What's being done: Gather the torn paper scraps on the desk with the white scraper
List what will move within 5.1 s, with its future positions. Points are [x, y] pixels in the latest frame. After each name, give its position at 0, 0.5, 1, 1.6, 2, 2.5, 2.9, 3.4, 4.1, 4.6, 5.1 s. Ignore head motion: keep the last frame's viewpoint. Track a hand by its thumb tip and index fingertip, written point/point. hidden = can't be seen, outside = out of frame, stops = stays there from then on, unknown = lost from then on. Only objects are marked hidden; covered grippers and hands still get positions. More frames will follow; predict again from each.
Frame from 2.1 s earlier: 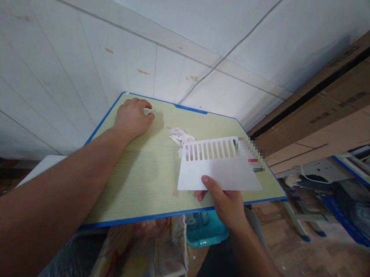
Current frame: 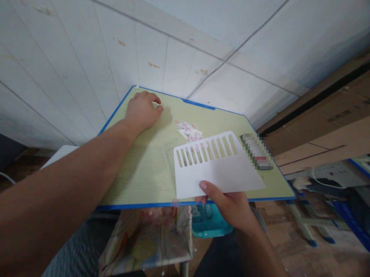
white slotted plastic scraper: [214, 165] [212, 166] [218, 163] [233, 155] [227, 155] [212, 162] [213, 159] [207, 164] [206, 165] [193, 115] [200, 116]
left hand: [160, 107]/[161, 105] [161, 107]/[162, 105] [160, 108]/[161, 105] [160, 109]/[159, 105] [157, 109]/[155, 104] [157, 113]/[154, 107] [157, 113]/[155, 107] [158, 113]/[155, 108] [157, 113]/[156, 108] [151, 108]/[153, 108] [151, 108]/[153, 107]
right hand: [198, 180]/[204, 198] [198, 180]/[202, 199] [201, 177]/[203, 199] [217, 162]/[217, 178] [212, 164]/[211, 180] [196, 174]/[198, 189] [198, 171]/[199, 187] [193, 179]/[196, 190] [194, 179]/[198, 189] [186, 125]/[185, 126] [196, 125]/[194, 128]

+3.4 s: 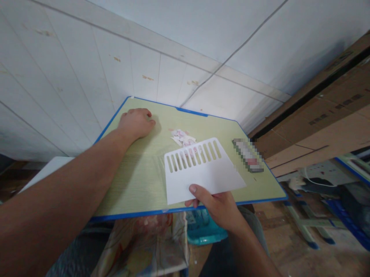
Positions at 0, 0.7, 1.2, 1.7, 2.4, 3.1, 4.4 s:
white slotted plastic scraper: [200, 170] [199, 171] [186, 123] [193, 124] [195, 127] [195, 137] [200, 132]
small white paper scrap: hidden hidden hidden [181, 157] [179, 157] [179, 168] [181, 159]
left hand: [153, 122]/[150, 117] [152, 122]/[151, 117] [146, 118]/[148, 117] [146, 118]/[148, 117] [158, 113]/[160, 112] [160, 118]/[161, 117] [162, 118]/[163, 118]
right hand: [187, 185]/[191, 197] [188, 185]/[192, 195] [180, 133]/[179, 134] [189, 133]/[188, 135] [189, 136]/[191, 139] [189, 149]/[193, 155] [190, 146]/[193, 153]

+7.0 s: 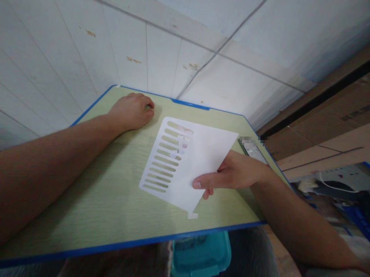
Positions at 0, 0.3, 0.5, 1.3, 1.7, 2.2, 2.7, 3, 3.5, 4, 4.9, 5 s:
white slotted plastic scraper: [186, 162] [184, 173] [183, 184] [212, 119] [199, 129] [197, 133] [184, 147] [176, 160] [172, 169] [165, 177] [207, 123] [206, 124]
small white paper scrap: [193, 215] [199, 227] [204, 247] hidden hidden hidden hidden hidden hidden hidden hidden hidden
right hand: [190, 191]/[192, 188] [193, 205]/[196, 199] [197, 215]/[202, 209] [193, 137]/[202, 149] [182, 151]/[195, 158] [179, 155]/[191, 161] [171, 175]/[185, 183] [167, 193]/[175, 197] [164, 206]/[170, 209] [158, 220]/[167, 226] [194, 144]/[199, 157] [195, 144]/[199, 157]

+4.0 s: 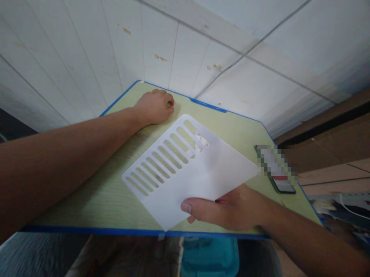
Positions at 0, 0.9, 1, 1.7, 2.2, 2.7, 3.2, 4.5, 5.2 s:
white slotted plastic scraper: [186, 172] [230, 124] [228, 124] [218, 135] [220, 131] [221, 131] [225, 130] [211, 138] [209, 145]
narrow white paper scrap: [188, 152] [188, 152] [188, 152] [186, 170] [187, 170] [187, 170] [188, 163] [174, 176] [183, 190]
right hand: [179, 212]/[187, 219] [214, 143]/[217, 157] [214, 144]/[217, 157] [206, 154]/[214, 165] [206, 154]/[214, 166] [208, 153]/[216, 164] [212, 150]/[220, 163] [200, 163]/[205, 177] [200, 169]/[210, 180]

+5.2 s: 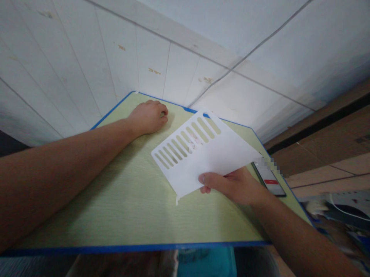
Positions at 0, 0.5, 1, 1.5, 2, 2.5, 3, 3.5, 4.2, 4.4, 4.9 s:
white slotted plastic scraper: [202, 154] [197, 161] [196, 172] [194, 181] [195, 193] [210, 142] [208, 147] [204, 149] [198, 161] [199, 163] [198, 165]
narrow white paper scrap: [177, 200] [185, 216] [197, 231] [202, 244] [202, 250] hidden hidden hidden hidden hidden hidden
square white paper scrap: hidden hidden hidden hidden hidden [183, 184] [185, 189] [191, 196] [200, 215] [201, 215] [207, 222]
right hand: [193, 178]/[203, 189] [197, 191]/[206, 190] [203, 200]/[202, 190] [206, 207]/[205, 200] [209, 219]/[210, 210] [199, 163]/[207, 171] [200, 169]/[207, 175] [201, 173]/[206, 174] [203, 185]/[206, 184] [204, 187]/[208, 187] [206, 189]/[212, 189]

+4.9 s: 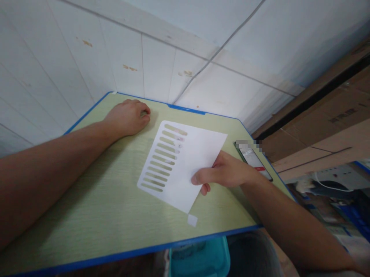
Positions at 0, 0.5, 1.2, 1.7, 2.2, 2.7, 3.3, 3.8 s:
white slotted plastic scraper: [181, 163] [179, 174] [179, 185] [203, 127] [198, 130] [195, 131] [194, 134] [190, 142]
square white paper scrap: [193, 220] [198, 229] hidden hidden hidden hidden hidden hidden
tiny white paper scrap: hidden hidden hidden [167, 161] [167, 160] [169, 166] [170, 171] [174, 182]
right hand: [191, 186]/[197, 186] [191, 194]/[197, 192] [194, 210]/[198, 199] [191, 148]/[198, 159] [185, 150]/[190, 159] [185, 151]/[192, 161] [185, 154]/[190, 160] [185, 161]/[192, 167]

